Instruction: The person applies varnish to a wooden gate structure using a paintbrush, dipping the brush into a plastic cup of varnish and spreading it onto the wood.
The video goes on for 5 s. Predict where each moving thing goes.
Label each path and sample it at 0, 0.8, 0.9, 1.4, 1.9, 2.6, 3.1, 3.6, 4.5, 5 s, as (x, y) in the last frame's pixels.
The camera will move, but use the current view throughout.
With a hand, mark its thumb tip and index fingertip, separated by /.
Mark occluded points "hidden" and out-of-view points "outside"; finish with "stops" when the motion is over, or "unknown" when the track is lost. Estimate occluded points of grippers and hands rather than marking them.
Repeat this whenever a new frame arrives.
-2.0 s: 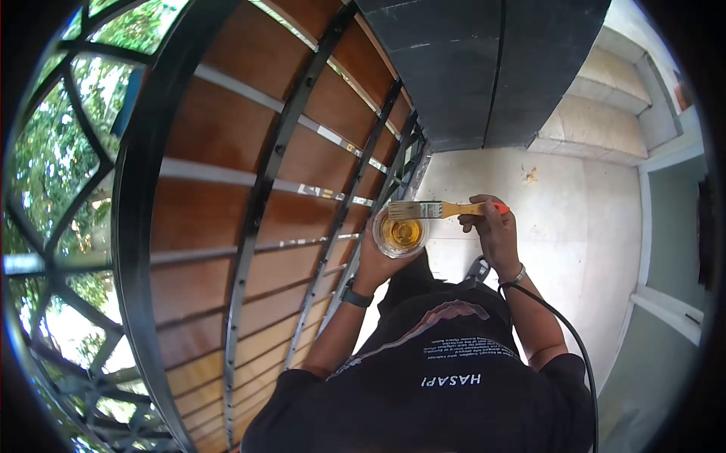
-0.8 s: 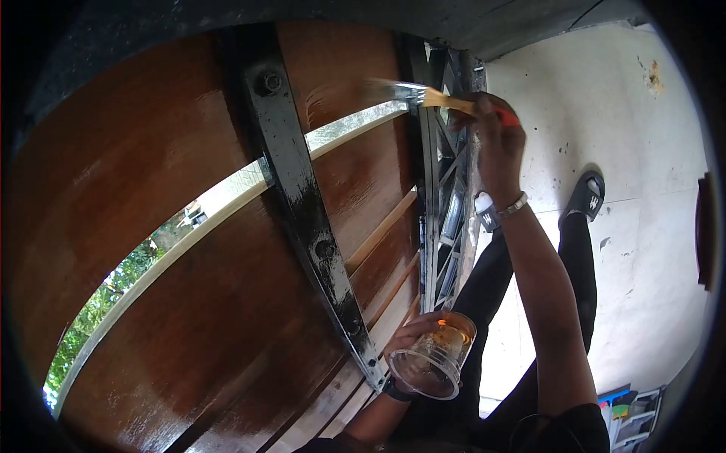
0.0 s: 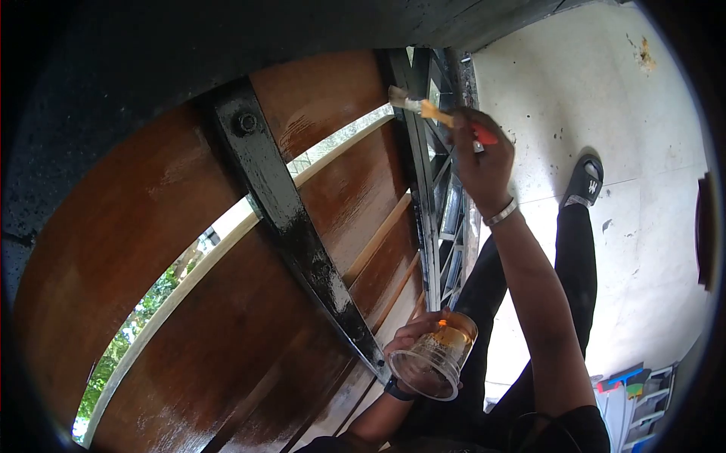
clear plastic cup of varnish: (433, 357) (431, 364) (430, 364) (430, 358) (421, 358) (419, 360) (424, 366) (421, 365) (417, 365) (420, 373)
wooden paintbrush with red-tipped handle: (437, 114) (389, 116) (369, 122) (380, 89) (391, 67) (345, 79) (353, 72) (336, 80) (403, 63) (424, 115)
left hand: (465, 386)/(413, 344) (461, 395)/(412, 349) (461, 391)/(411, 346) (460, 386)/(409, 341) (452, 381)/(402, 341) (439, 369)/(399, 347) (447, 380)/(408, 351) (442, 378)/(403, 349) (445, 391)/(398, 351) (448, 399)/(403, 359)
right hand: (460, 118)/(458, 111) (415, 123)/(410, 108) (429, 128)/(414, 110) (418, 94)/(403, 86) (405, 76)/(403, 65) (372, 91)/(361, 64) (402, 77)/(373, 63) (398, 87)/(366, 76) (406, 72)/(409, 60) (429, 134)/(430, 122)

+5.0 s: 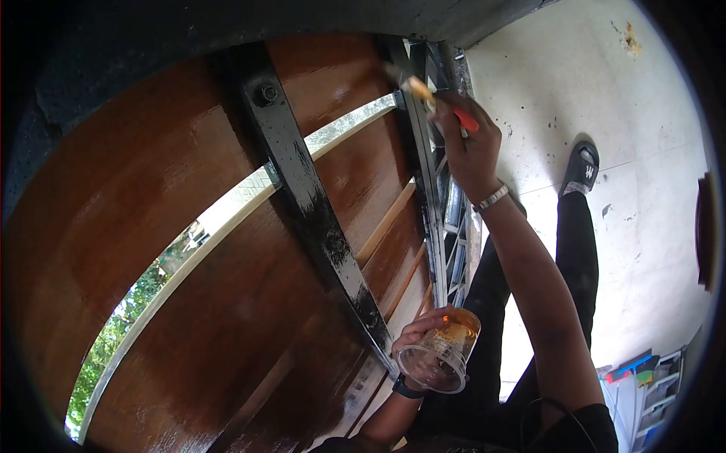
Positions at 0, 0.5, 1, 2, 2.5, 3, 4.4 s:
clear plastic cup of varnish: (439, 351) (442, 352) (440, 353) (443, 359) (436, 368) (435, 400) outside
wooden paintbrush with red-tipped handle: (427, 95) (423, 70) (405, 61) (405, 42) (366, 117) (375, 166) outside
left hand: (469, 379)/(421, 336) (473, 378)/(422, 339) (472, 379)/(422, 337) (470, 385)/(427, 339) (442, 377)/(421, 355) (446, 400)/(416, 390) outside
right hand: (433, 112)/(432, 101) (440, 74)/(438, 69) (430, 64)/(418, 62) (428, 39)/(414, 43) (422, 127)/(393, 115) (417, 176)/(402, 157) outside

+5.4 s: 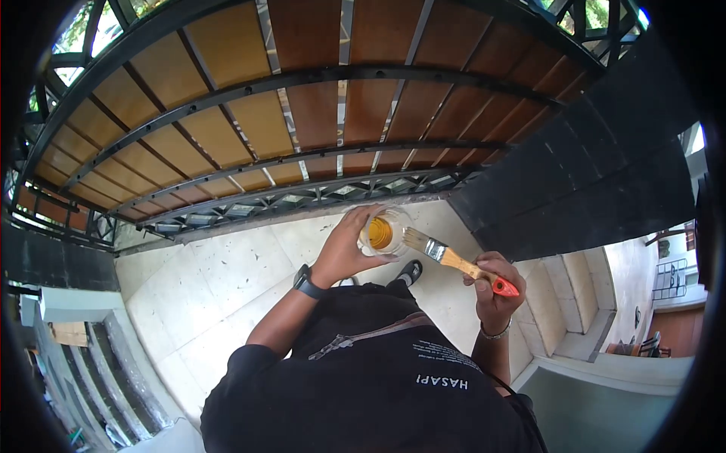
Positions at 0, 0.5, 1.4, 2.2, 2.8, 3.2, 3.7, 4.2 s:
clear plastic cup of varnish: (382, 232) (392, 234) (396, 341) (224, 363) (165, 301) (196, 240) (261, 163) (289, 118)
wooden paintbrush with red-tipped handle: (457, 262) (422, 256) (420, 366) (247, 407) (163, 332) (202, 266) (268, 171) (313, 128)
left hand: (392, 259)/(382, 207) (390, 260)/(388, 210) (394, 363)/(399, 319) (241, 387)/(218, 344) (171, 323)/(161, 280) (201, 266)/(196, 215) (262, 190)/(261, 142) (288, 139)/(290, 103)
right hand: (473, 278)/(480, 264) (429, 271)/(442, 261) (427, 375)/(436, 370) (260, 423)/(260, 420) (172, 356)/(163, 350) (204, 286)/(206, 273) (259, 200)/(277, 180) (315, 136)/(326, 128)

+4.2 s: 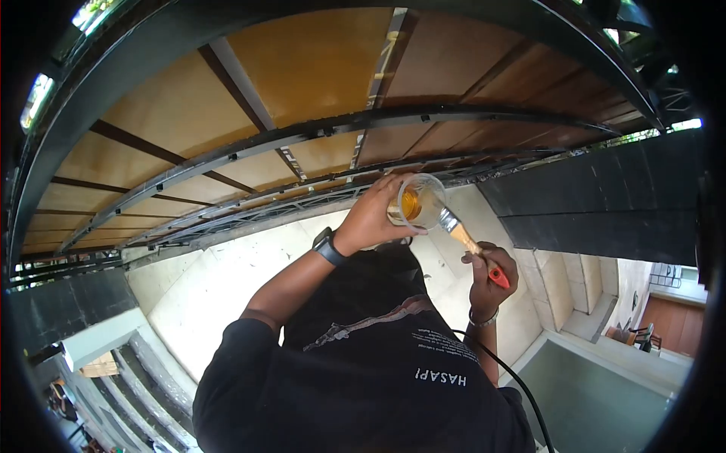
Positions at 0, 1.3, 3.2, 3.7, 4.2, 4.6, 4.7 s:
clear plastic cup of varnish: (417, 202) (412, 175) hidden (389, 196) stops
wooden paintbrush with red-tipped handle: (466, 239) (500, 133) (484, 119) (545, 94) (479, 114) (522, 103) (492, 119)
left hand: (421, 235)/(413, 173) (420, 206)/(407, 150) unknown
right hand: (472, 256)/(487, 249) (501, 159)/(513, 145) (485, 132)/(495, 120) (531, 113)/(544, 104) (480, 127)/(489, 116) (514, 120)/(526, 113) (493, 137)/(502, 127)

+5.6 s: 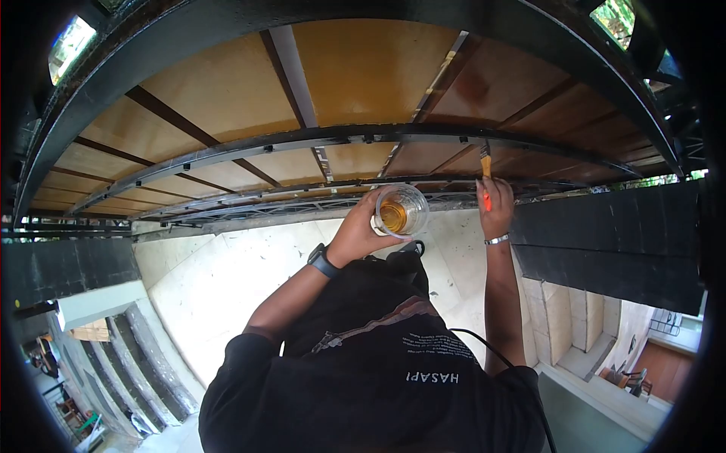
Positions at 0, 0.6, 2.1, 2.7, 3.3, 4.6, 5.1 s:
clear plastic cup of varnish: (399, 212) (392, 218) (367, 230) (376, 226) (396, 227) (378, 353) (381, 402)
wooden paintbrush with red-tipped handle: (487, 171) (464, 171) (449, 174) (445, 174) (452, 176) (443, 333) (454, 388)
left hand: (407, 241)/(396, 186) (401, 245)/(386, 192) (377, 252)/(356, 207) (385, 250)/(365, 201) (402, 254)/(387, 199) (385, 371)/(370, 333) (383, 417)/(380, 387)
right hand: (478, 183)/(486, 175) (455, 180)/(462, 172) (444, 181)/(445, 174) (446, 178)/(447, 174) (454, 180)/(457, 175) (447, 328)/(446, 328) (457, 397)/(458, 390)

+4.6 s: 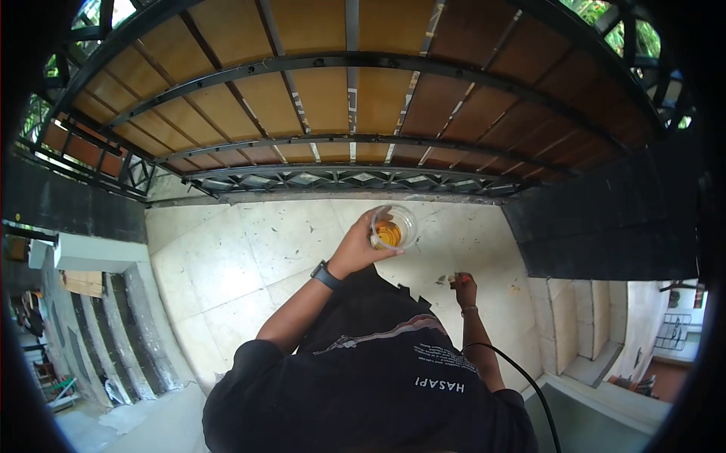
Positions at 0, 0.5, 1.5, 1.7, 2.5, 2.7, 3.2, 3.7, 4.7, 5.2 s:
clear plastic cup of varnish: (392, 229) (393, 292) (267, 311) (276, 307) (457, 299) (485, 293) (503, 244) (504, 131) (461, 111) (453, 107)
wooden paintbrush with red-tipped handle: (453, 280) (470, 315) (268, 358) (282, 355) (486, 349) (508, 336) (532, 288) (534, 174) (537, 134) (518, 119)
left hand: (399, 251)/(385, 206) (394, 317)/(393, 267) (270, 333)/(270, 289) (279, 335)/(281, 285) (447, 326)/(465, 272) (475, 320)/(492, 267) (494, 268)/(506, 219) (504, 153)/(505, 115) (463, 128)/(461, 99) (457, 123)/(452, 95)
right hand: (456, 273)/(456, 275) (474, 326)/(474, 320) (274, 369)/(276, 365) (295, 372)/(291, 370) (492, 363)/(495, 353) (513, 351)/(516, 341) (540, 299)/(541, 290) (551, 188)/(546, 182) (547, 147)/(544, 144) (514, 127)/(518, 120)

